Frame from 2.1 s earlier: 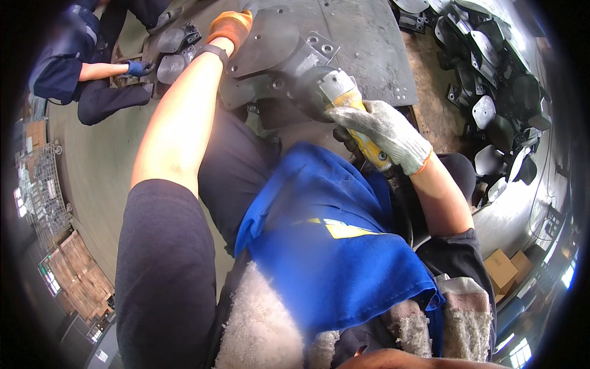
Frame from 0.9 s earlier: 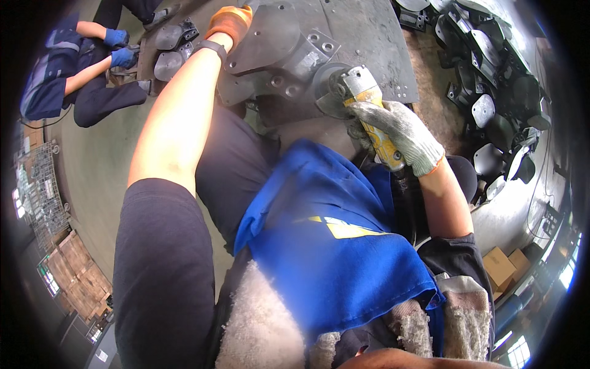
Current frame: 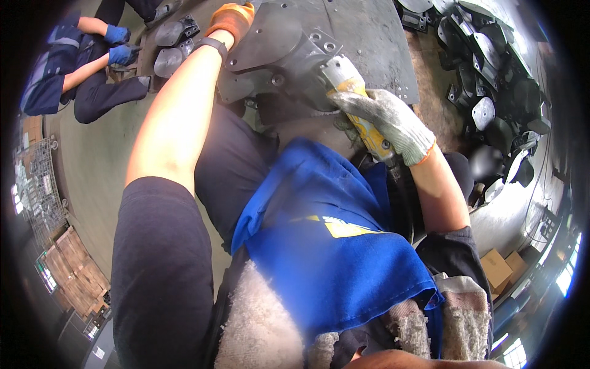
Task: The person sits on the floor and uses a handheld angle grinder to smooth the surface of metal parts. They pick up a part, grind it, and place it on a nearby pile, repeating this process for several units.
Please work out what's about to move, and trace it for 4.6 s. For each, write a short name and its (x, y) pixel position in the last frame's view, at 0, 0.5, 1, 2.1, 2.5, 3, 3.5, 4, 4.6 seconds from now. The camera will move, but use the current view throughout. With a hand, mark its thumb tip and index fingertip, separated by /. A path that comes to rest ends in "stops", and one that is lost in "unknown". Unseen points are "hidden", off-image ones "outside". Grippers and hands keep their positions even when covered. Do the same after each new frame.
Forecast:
yellow angle grinder: (355, 101) (353, 92) (375, 94) (363, 100) (369, 102) (362, 94) (373, 105) (350, 110) (355, 109)
left hand: (236, 10)/(231, 12) (244, 21)/(236, 20) (224, 14)/(223, 14) (240, 26)/(233, 20) (238, 26)/(231, 22) stops
right hand: (340, 106)/(340, 110) (338, 89)/(341, 108) (362, 86)/(355, 98) (351, 98)/(349, 108) (356, 100)/(350, 107) (346, 90)/(348, 101) (358, 103)/(356, 115) (333, 114)/(337, 121) (341, 110)/(339, 116)

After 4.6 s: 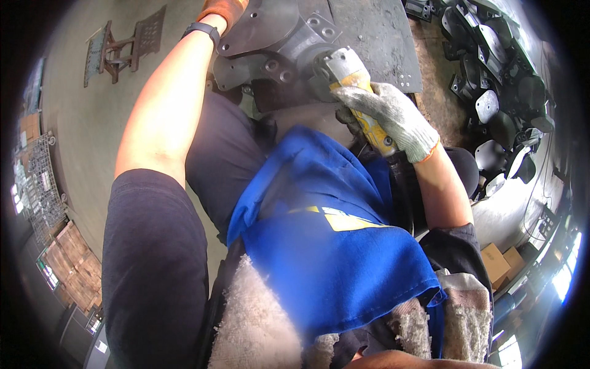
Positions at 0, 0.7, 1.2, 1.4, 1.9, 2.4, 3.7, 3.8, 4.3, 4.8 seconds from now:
yellow angle grinder: (357, 96) (354, 98) (364, 106) (359, 115) (397, 106) (392, 110) (402, 88) (415, 79) (406, 69) (408, 72)
metal bracket with rounded plate: (271, 34) (271, 34) (270, 36) (267, 39) (259, 44) (259, 41) (273, 36) (275, 34) (223, 31) (186, 46)
left hand: (236, 8)/(230, 6) (236, 4)/(230, 4) (232, 1)/(225, 2) (229, 1)/(222, 2) outside outside (242, 9)/(240, 5) (244, 9)/(245, 3) (205, 0)/(191, 5) (176, 26)/(163, 38)
right hand: (342, 96)/(339, 103) (339, 100)/(342, 108) (352, 113)/(352, 115) (341, 140)/(347, 133) (385, 113)/(378, 120) (375, 116)/(372, 123) (390, 85)/(382, 88) (405, 70)/(396, 74) (399, 61)/(393, 67) (401, 61)/(392, 67)

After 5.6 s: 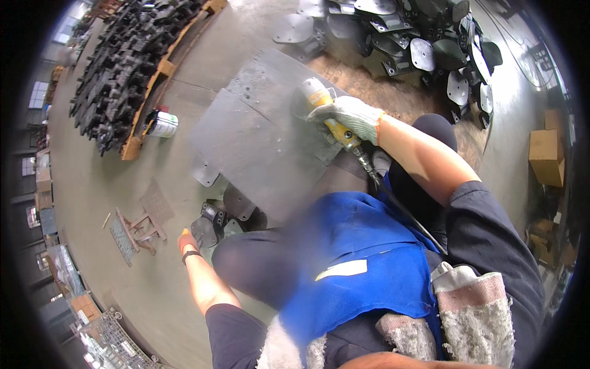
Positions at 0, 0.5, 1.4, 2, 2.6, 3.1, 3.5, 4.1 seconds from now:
yellow angle grinder: (328, 111) (296, 104) (308, 117) (308, 117) (308, 117) (308, 117) (311, 120) (312, 125)
metal bracket with rounded plate: (457, 92) (457, 92) (457, 92) (449, 91) (446, 154) (447, 123) (367, 49) (256, 169)
left hand: (187, 227)/(188, 232) (165, 146)/(171, 138) (218, 121)/(219, 121) (216, 130)/(214, 131) (221, 131)/(224, 127) (276, 117)/(273, 122) (275, 85)/(299, 106) (216, 145)/(217, 149)
right hand: (312, 117)/(321, 124) (298, 128)/(300, 117) (434, 111)/(427, 118) (446, 93)/(444, 90) (448, 160)/(447, 157) (448, 116)/(450, 120) (387, 38)/(377, 38) (278, 200)/(274, 193)

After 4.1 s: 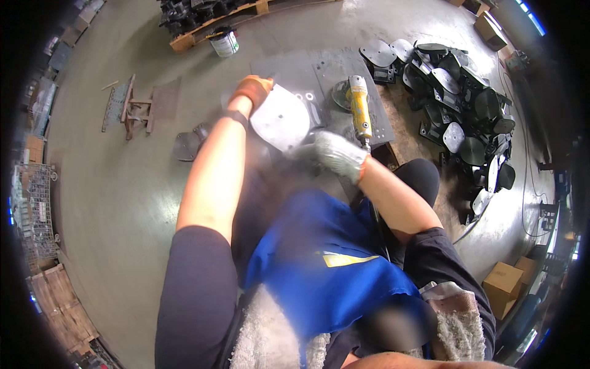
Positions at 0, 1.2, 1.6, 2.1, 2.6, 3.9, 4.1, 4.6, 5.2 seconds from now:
yellow angle grinder: (359, 108) (373, 114) (351, 128) (326, 135) (326, 132) (338, 131) (332, 129) (336, 130) (327, 140)
left hand: (265, 82)/(260, 87) (270, 70)/(257, 75) (261, 74)/(253, 76) (267, 65)/(254, 74) (267, 67)/(257, 74) (269, 70)/(262, 76) (265, 70)/(258, 75) stops
right hand: (296, 140)/(293, 137) (367, 114)/(360, 118) (342, 141)/(341, 141) (317, 128)/(318, 141) (317, 129)/(318, 142) (333, 126)/(332, 140) (325, 123)/(325, 137) (329, 126)/(329, 138) (319, 137)/(320, 151)

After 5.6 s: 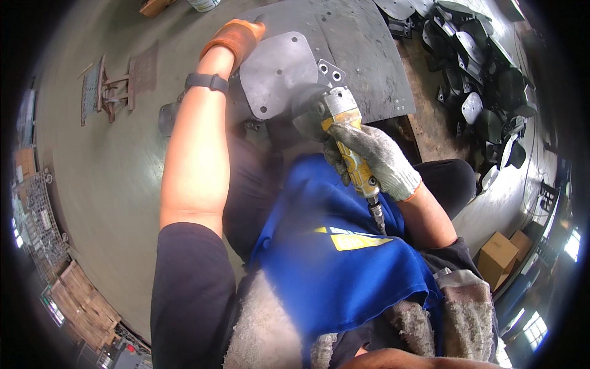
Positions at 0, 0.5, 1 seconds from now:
yellow angle grinder: (345, 135) (334, 108) (334, 117)
right hand: (337, 127)/(329, 143) (323, 100)/(320, 123) (327, 109)/(321, 128)

